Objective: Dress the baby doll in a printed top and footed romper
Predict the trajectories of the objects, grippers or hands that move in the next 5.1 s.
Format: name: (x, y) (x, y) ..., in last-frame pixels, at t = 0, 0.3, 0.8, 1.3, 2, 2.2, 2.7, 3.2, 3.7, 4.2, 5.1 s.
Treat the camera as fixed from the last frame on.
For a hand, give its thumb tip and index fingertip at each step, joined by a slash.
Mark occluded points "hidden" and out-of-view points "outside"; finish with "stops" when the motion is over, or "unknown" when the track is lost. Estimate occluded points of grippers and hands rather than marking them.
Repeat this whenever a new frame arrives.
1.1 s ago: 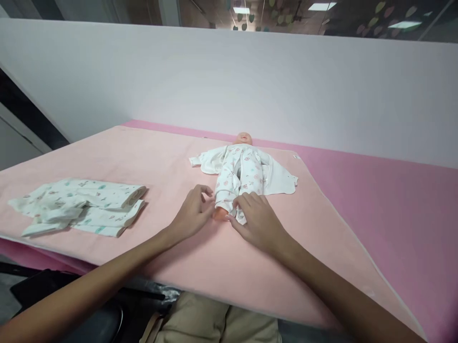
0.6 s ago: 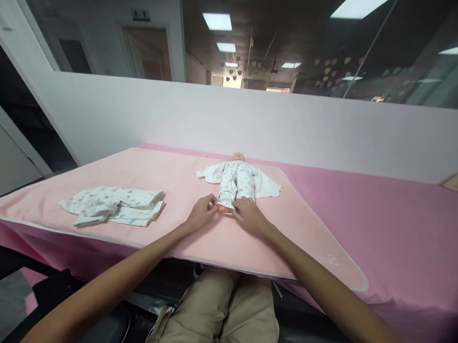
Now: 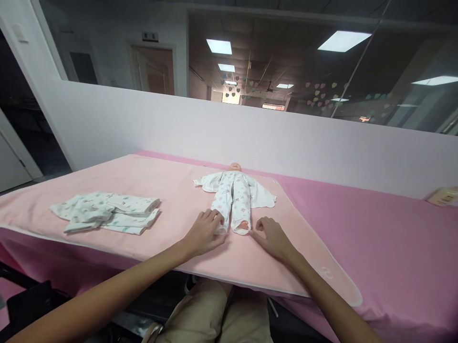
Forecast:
white printed baby pants: (233, 200) (234, 198) (233, 200) (232, 207) (232, 205) (232, 205) (231, 205) (231, 205) (230, 205) (230, 210) (231, 210)
left hand: (225, 233)/(222, 226) (238, 225)/(232, 227) (224, 223)/(223, 220) (220, 195)/(221, 193) (209, 194)/(210, 196) (217, 201)/(217, 198) (216, 204)/(214, 203) (216, 206)/(214, 205) (216, 202)/(215, 200) (231, 173)/(229, 175) (226, 173)/(223, 177)
right hand: (252, 229)/(258, 229) (248, 228)/(255, 234) (255, 230)/(258, 235) (247, 204)/(244, 205) (251, 205)/(248, 207) (248, 207)/(247, 209) (243, 205)/(245, 209) (240, 202)/(238, 203) (248, 204)/(248, 205) (240, 174)/(240, 175) (243, 178)/(244, 182)

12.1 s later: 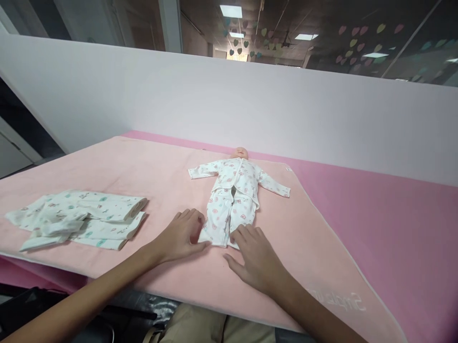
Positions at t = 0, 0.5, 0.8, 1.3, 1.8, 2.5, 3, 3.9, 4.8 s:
white printed baby pants: (230, 214) (229, 216) (229, 219) (231, 219) (229, 227) (230, 223) (230, 223) (228, 221) (228, 219)
left hand: (207, 238)/(202, 226) (192, 251)/(194, 245) (219, 264)/(214, 253) (230, 254)/(228, 253) (229, 192)/(226, 186) (212, 199)/(212, 191) unknown
right hand: (229, 249)/(234, 245) (228, 252)/(230, 256) (249, 258)/(258, 260) (258, 263)/(265, 271) (241, 196)/(246, 195) (256, 206)/(257, 202) (251, 206)/(258, 211) (234, 216)/(235, 219) unknown

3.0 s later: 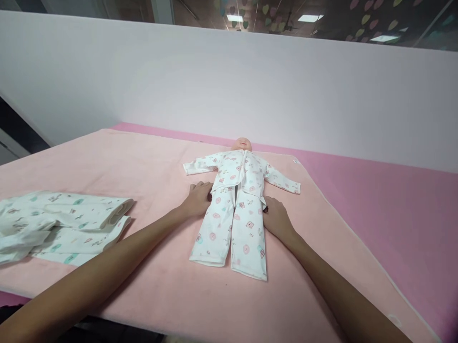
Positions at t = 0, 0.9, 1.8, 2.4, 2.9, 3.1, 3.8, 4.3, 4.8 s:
right hand: (258, 207)/(266, 212) (239, 221)/(240, 222) unknown

